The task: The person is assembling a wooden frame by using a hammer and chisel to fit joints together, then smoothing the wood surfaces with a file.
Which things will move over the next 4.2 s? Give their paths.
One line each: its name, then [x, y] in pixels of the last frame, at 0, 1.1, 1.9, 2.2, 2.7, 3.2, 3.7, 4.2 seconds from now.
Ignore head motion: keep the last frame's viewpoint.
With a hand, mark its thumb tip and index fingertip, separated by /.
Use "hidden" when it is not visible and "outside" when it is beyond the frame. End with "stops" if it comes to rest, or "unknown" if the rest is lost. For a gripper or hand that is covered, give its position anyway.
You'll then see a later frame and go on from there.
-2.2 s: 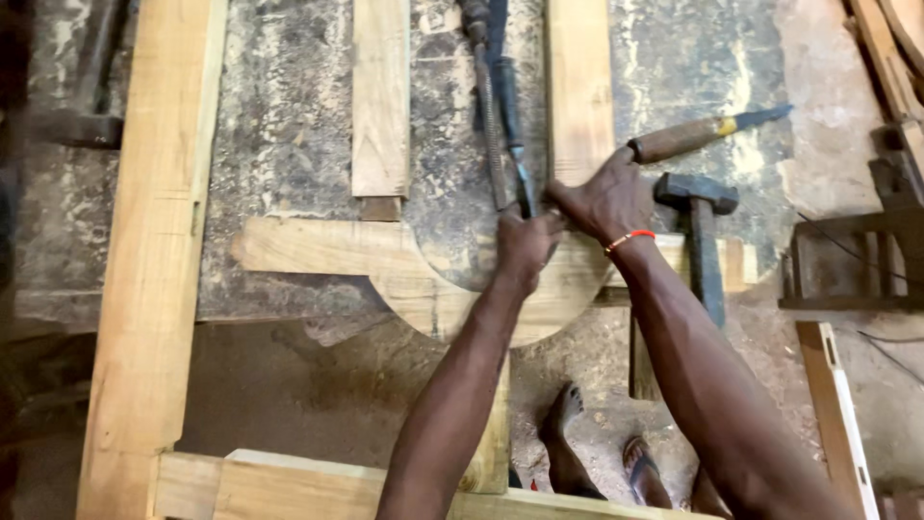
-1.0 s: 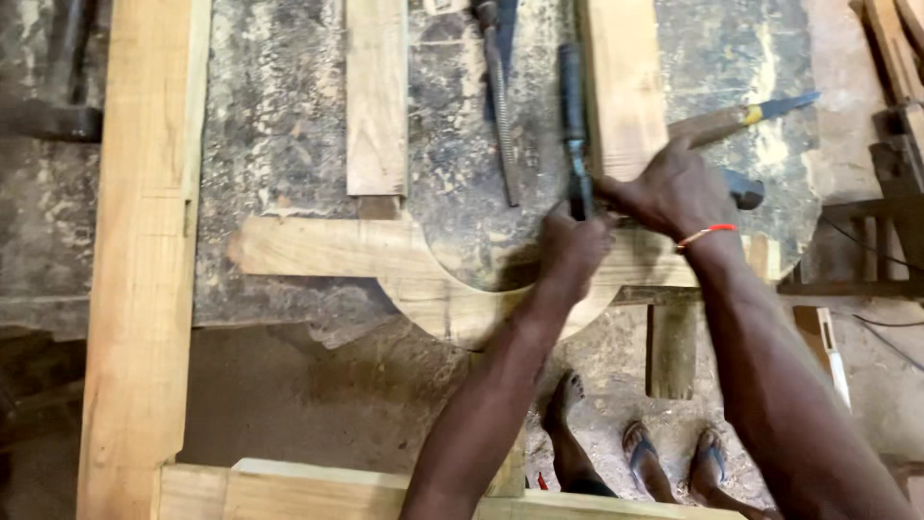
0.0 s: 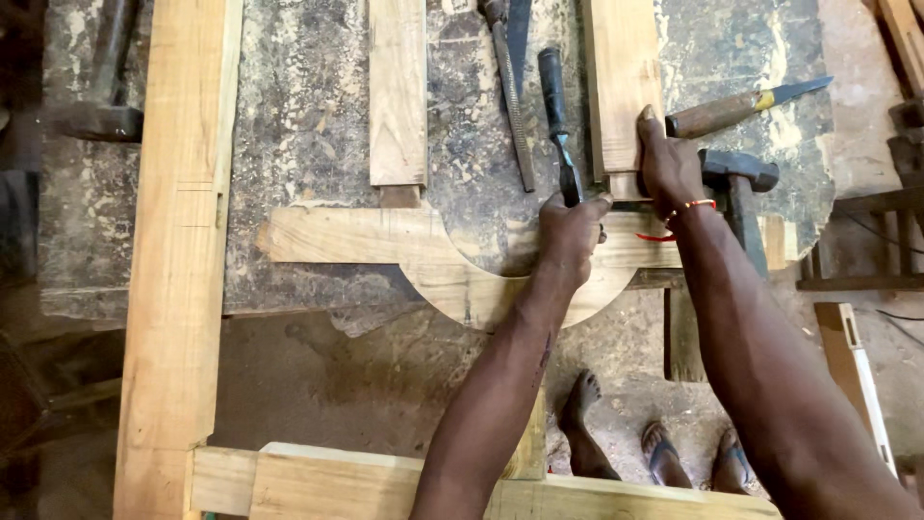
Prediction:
wide chisel with black handle: [560, 140] [380, 132] [373, 198] [502, 205] [518, 207] [661, 179] [796, 245] [803, 249]
short wooden plank with tenon: [625, 84] [491, 59] [471, 87] [619, 133] [632, 143] [677, 214] stops
left hand: [606, 201]/[592, 199] [464, 179]/[454, 178] [449, 223]/[441, 221] [556, 268]/[551, 265] [565, 276]/[548, 275] [684, 293]/[642, 223] [831, 361]/[764, 207] outside/[891, 298]
right hand: [649, 110]/[644, 153] [494, 114]/[501, 168] [461, 168]/[476, 217] [622, 194]/[639, 235] [619, 237]/[671, 220] [766, 292]/[757, 232] [730, 277]/[712, 265] [722, 291]/[784, 181]

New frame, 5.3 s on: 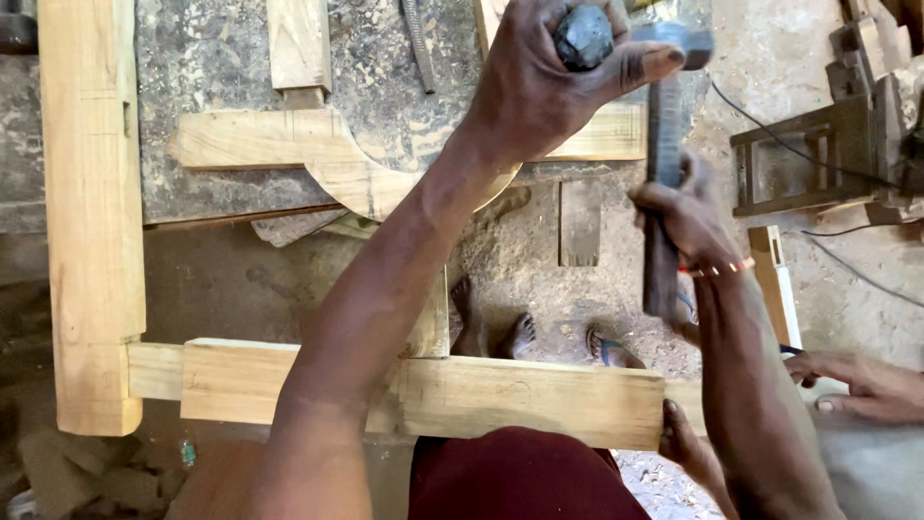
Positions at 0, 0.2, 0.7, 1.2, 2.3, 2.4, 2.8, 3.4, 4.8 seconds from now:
wide chisel with black handle: [582, 39] [580, 22] [564, 20] [548, 19] [594, 197] [567, 238] [562, 261] stops
heavy hammer with dark handle: [664, 144] [842, 178] [802, 48] [794, 33] [817, 367] [821, 378] [826, 378] [779, 386] [712, 490]
left hand: [660, 67]/[623, 49] [666, 36]/[588, 60] [641, 14]/[617, 29] [608, 28]/[605, 28] [662, 224]/[602, 216] [663, 309]/[622, 280] [650, 367]/[636, 339] [637, 360]/[629, 343] [637, 365]/[611, 345]
right hand: [630, 189]/[648, 170] [776, 280]/[781, 240] [826, 395]/[781, 355] [821, 394]/[778, 355] [759, 416]/[766, 410] [763, 427]/[771, 423] [768, 430]/[775, 429] [730, 435]/[741, 432] [834, 393]/[782, 360]

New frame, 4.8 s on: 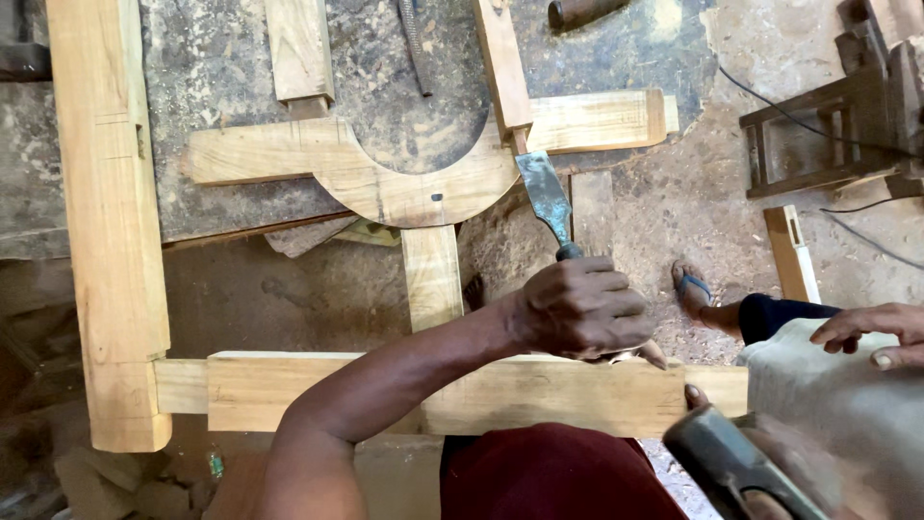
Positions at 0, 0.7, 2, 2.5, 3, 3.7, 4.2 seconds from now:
wide chisel with black handle: [567, 250] [559, 250] [559, 225] [553, 208] [559, 200] [561, 205] [398, 187]
heavy hammer with dark handle: [736, 469] [690, 442] [686, 456] [697, 442] [657, 384] [761, 362] [683, 138]
left hand: [653, 343]/[625, 326] [640, 335]/[626, 329] [635, 297]/[623, 299] [632, 279]/[612, 282] [644, 284]/[613, 278] [646, 288]/[603, 294] [461, 209]/[472, 220]
right hand: [853, 363]/[797, 335] [848, 364]/[792, 334] [852, 373]/[795, 342] [850, 376]/[794, 346] [852, 374]/[794, 344] [743, 372]/[746, 352] [663, 147]/[662, 158]

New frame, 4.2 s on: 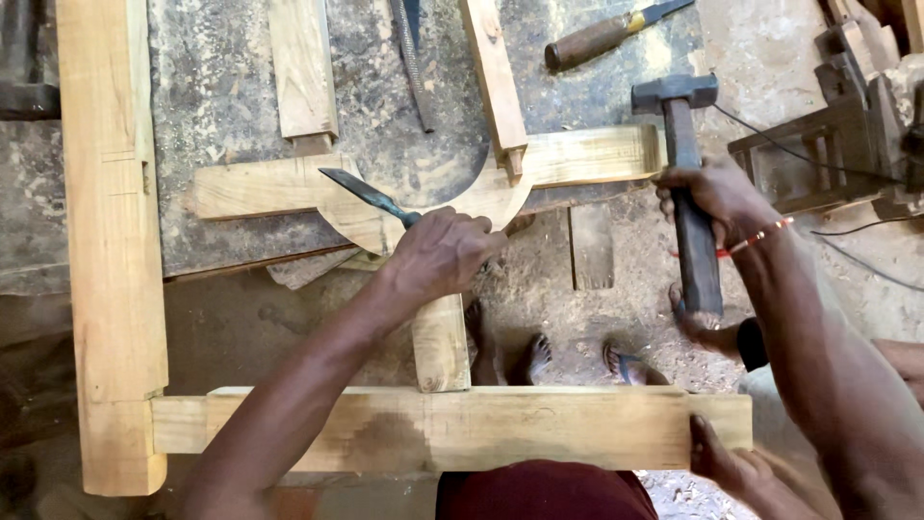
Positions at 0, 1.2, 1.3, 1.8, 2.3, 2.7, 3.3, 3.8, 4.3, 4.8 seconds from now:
wide chisel with black handle: [407, 218] [408, 131] [415, 127] [402, 115] stops
heavy hammer with dark handle: [686, 173] [626, 98] stops
short wooden plank with tenon: [492, 72] outside outside outside outside outside outside outside outside outside
left hand: [470, 239]/[481, 250] [475, 171]/[476, 134] [502, 169]/[492, 131] [510, 75]/[473, 64] [493, 34]/[466, 13] [482, 29]/[456, 6] [482, 35]/[458, 17] [478, 28]/[456, 10] stops
right hand: [664, 179]/[664, 188] [514, 127]/[546, 90] [531, 116]/[541, 92] [540, 152]/[541, 134] [516, 101]/[517, 82] [495, 118]/[527, 99] [486, 134]/[521, 84] [487, 133]/[524, 79] [485, 125]/[531, 78] [509, 113]/[522, 73]

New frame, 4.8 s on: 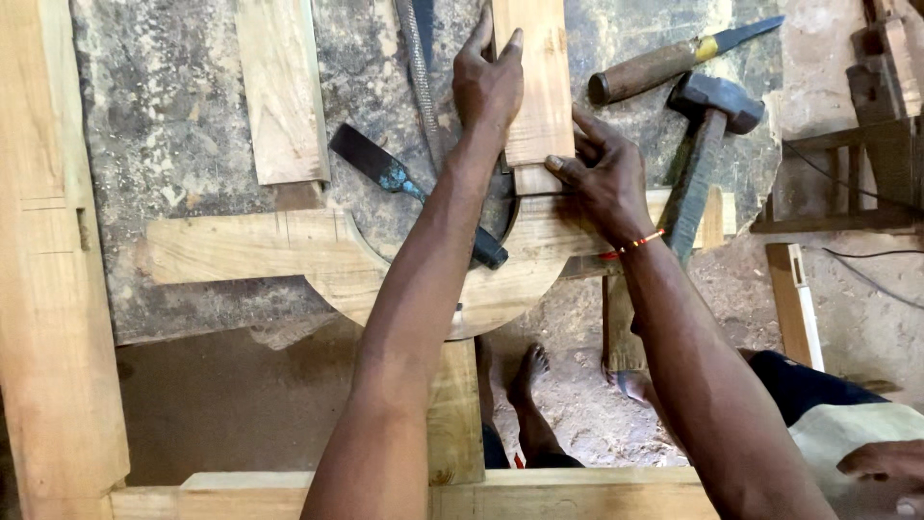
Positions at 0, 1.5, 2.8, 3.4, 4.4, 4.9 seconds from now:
heavy hammer with dark handle: [699, 170] [699, 170] [705, 149] [768, 171] [692, 276] [689, 272]
short wooden plank with tenon: [536, 69] [543, 62] [533, 81] [529, 90] [541, 118] [539, 120]
left hand: [516, 33]/[483, 3] [512, 39]/[499, 26] [519, 44]/outside [511, 43]/[489, 8] [565, 72]/outside [553, 68]/outside
right hand: [550, 161]/[569, 108] [517, 111]/[583, 15] [679, 148]/[692, 144] [752, 210]/[773, 201] [697, 314]/[693, 290] [687, 308]/[690, 283]

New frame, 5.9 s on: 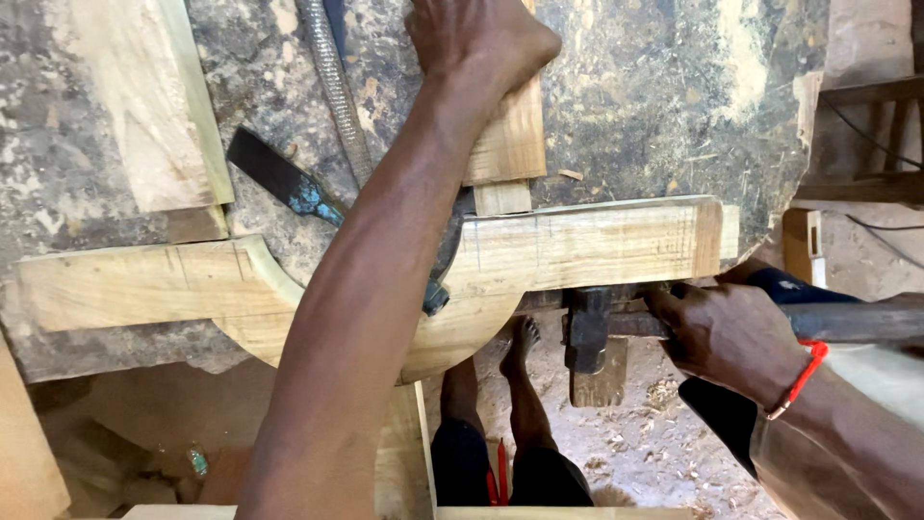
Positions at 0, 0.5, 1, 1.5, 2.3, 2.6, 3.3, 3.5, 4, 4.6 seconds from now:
heavy hammer with dark handle: [664, 325] [668, 330] [673, 317] [638, 324] [621, 486] outside outside outside outside outside
short wooden plank with tenon: [511, 123] [510, 118] [517, 114] [527, 93] [425, 179] stops
left hand: [515, 53]/outside [516, 52]/outside [519, 61]/outside [528, 38]/outside [233, 415]/[208, 387] [126, 271]/[82, 237] [149, 224]/[158, 220] [145, 227]/[150, 216] [147, 226]/[159, 219] [163, 232]/[185, 216]
right hand: [671, 329]/[647, 289] [669, 322]/[657, 300] [667, 321]/[654, 297] [631, 331]/[628, 312] outside/[627, 500] outside outside outside outside outside

